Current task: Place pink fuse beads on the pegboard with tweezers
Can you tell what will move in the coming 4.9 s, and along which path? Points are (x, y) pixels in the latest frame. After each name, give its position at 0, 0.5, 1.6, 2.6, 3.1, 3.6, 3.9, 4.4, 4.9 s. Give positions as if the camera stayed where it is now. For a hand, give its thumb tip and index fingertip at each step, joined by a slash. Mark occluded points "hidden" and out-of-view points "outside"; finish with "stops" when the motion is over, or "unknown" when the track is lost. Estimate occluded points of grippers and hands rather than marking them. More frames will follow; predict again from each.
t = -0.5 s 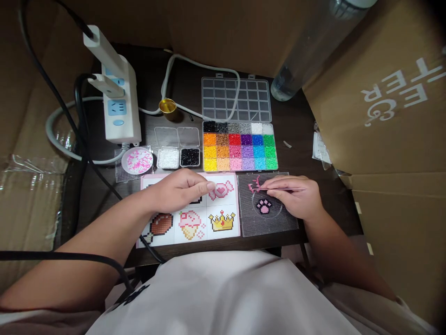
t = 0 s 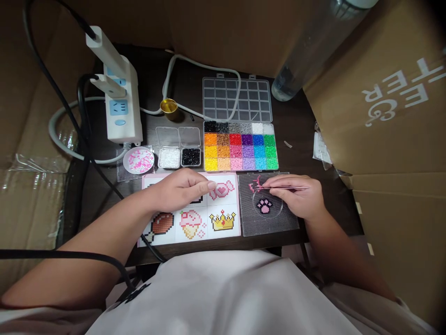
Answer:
pink tweezers: (286, 187) (297, 191) (286, 195) (281, 195) (289, 193) (288, 193) (286, 192) (281, 194) (281, 194)
right hand: (266, 187)/(264, 188) (278, 189)/(278, 188) (270, 192)/(269, 198) (266, 194)/(263, 197) (272, 190)/(270, 196) (271, 190)/(269, 196) (271, 190)/(268, 195) (266, 192)/(264, 196) (266, 192)/(262, 195)

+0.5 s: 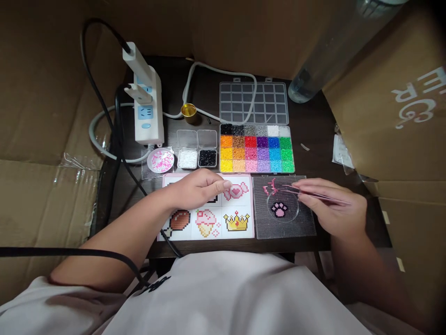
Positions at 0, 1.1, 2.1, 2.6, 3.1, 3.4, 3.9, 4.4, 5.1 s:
pink tweezers: (317, 195) (305, 198) (299, 197) (308, 196) (307, 195) (305, 195) (299, 197) (299, 196) (310, 195)
left hand: (242, 186)/(205, 193) (243, 186)/(205, 193) (242, 185)/(206, 194) (241, 187)/(206, 194) (241, 187)/(206, 194) (242, 187)/(206, 194) (243, 187)/(206, 194) (244, 187)/(206, 194) (239, 195)/(203, 194)
right hand: (296, 192)/(296, 190) (288, 194)/(287, 200) (283, 196)/(280, 198) (289, 192)/(287, 198) (288, 192)/(286, 197) (288, 192)/(285, 197) (283, 194)/(281, 197) (283, 194)/(279, 197) (290, 192)/(290, 196)

